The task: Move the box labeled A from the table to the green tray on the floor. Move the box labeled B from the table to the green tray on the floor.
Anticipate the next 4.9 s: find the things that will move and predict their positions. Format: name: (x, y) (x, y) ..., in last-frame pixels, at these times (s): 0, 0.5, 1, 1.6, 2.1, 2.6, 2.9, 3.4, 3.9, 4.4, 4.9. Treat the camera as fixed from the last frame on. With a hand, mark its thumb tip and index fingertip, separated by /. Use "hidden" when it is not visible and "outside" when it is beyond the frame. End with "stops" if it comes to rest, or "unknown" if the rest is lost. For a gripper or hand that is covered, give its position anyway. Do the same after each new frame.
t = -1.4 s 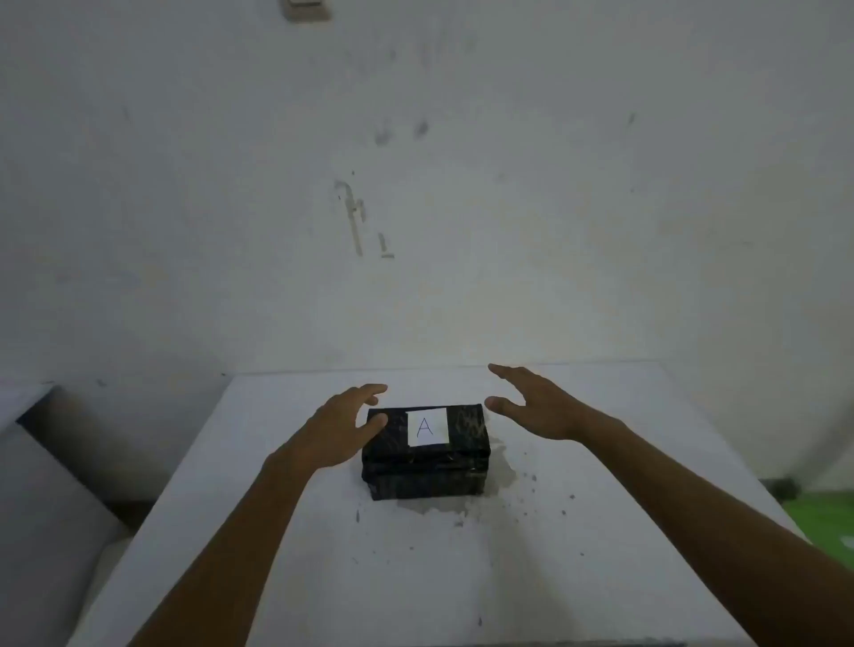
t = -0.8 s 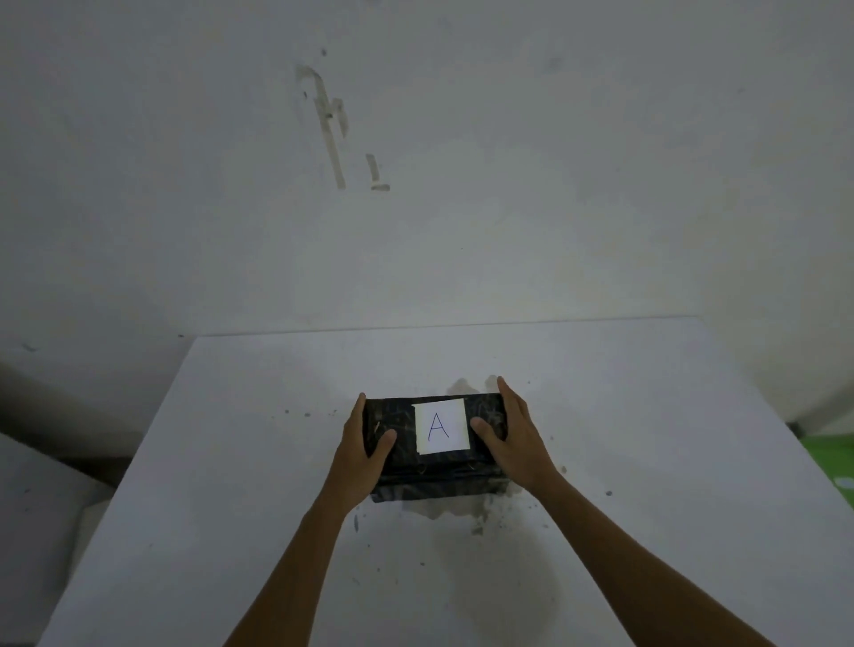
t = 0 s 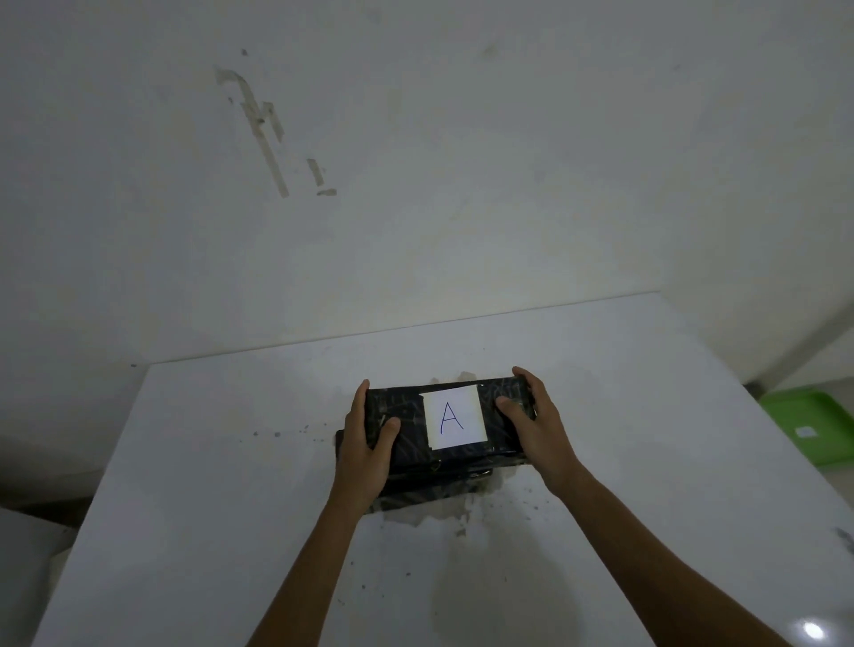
black box labeled A: (448, 424) (703, 438) outside outside (788, 341) (672, 427) (652, 441) (645, 445) stops
left hand: (393, 415)/(366, 378) (640, 417)/(616, 376) outside/(849, 335) outside/(836, 283) (775, 332)/(738, 320) (663, 423)/(640, 416) (642, 437)/(620, 430) (658, 422)/(641, 416) (759, 323)/(733, 320) (734, 360)/(691, 350) (558, 499)/(519, 479)
right hand: (500, 396)/(512, 369) (780, 415)/(785, 386) outside outside (835, 325)/(825, 312) (701, 413)/(699, 403) (679, 431)/(680, 422) (696, 414)/(693, 406) (784, 319)/(758, 307) (769, 329)/(718, 304) (605, 427)/(561, 389)

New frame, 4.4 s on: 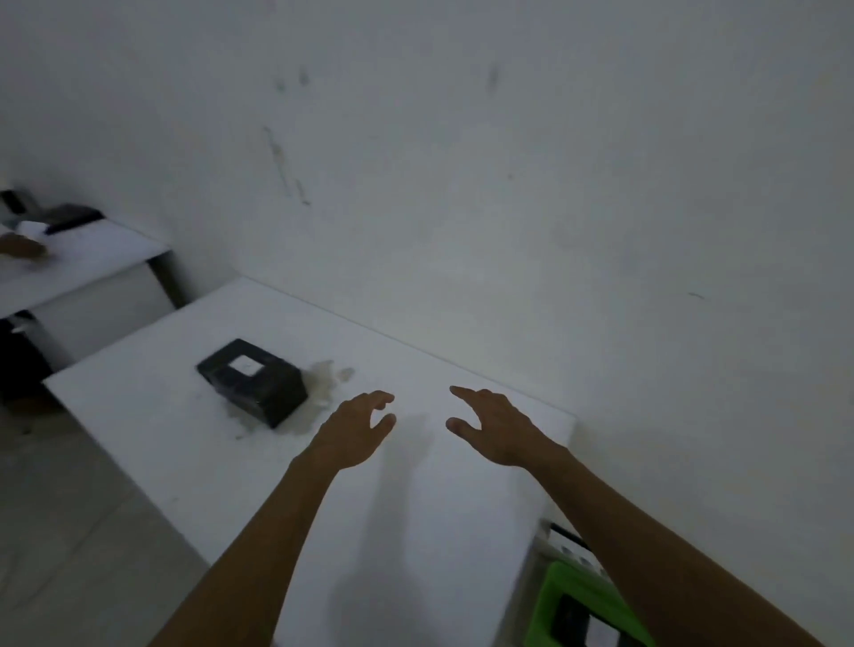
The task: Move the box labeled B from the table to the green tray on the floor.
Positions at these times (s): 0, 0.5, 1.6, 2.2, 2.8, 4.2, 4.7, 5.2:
black box labeled B: (252, 380) (252, 380) (256, 377) (315, 452) outside outside outside outside
left hand: (393, 416)/(390, 398) (214, 402)/(222, 386) (234, 354)/(248, 336) (304, 407)/(338, 383) outside/(617, 639) outside outside outside
right hand: (449, 419)/(455, 386) (271, 387)/(293, 362) (277, 372)/(315, 374) (330, 475)/(371, 478) outside outside outside outside

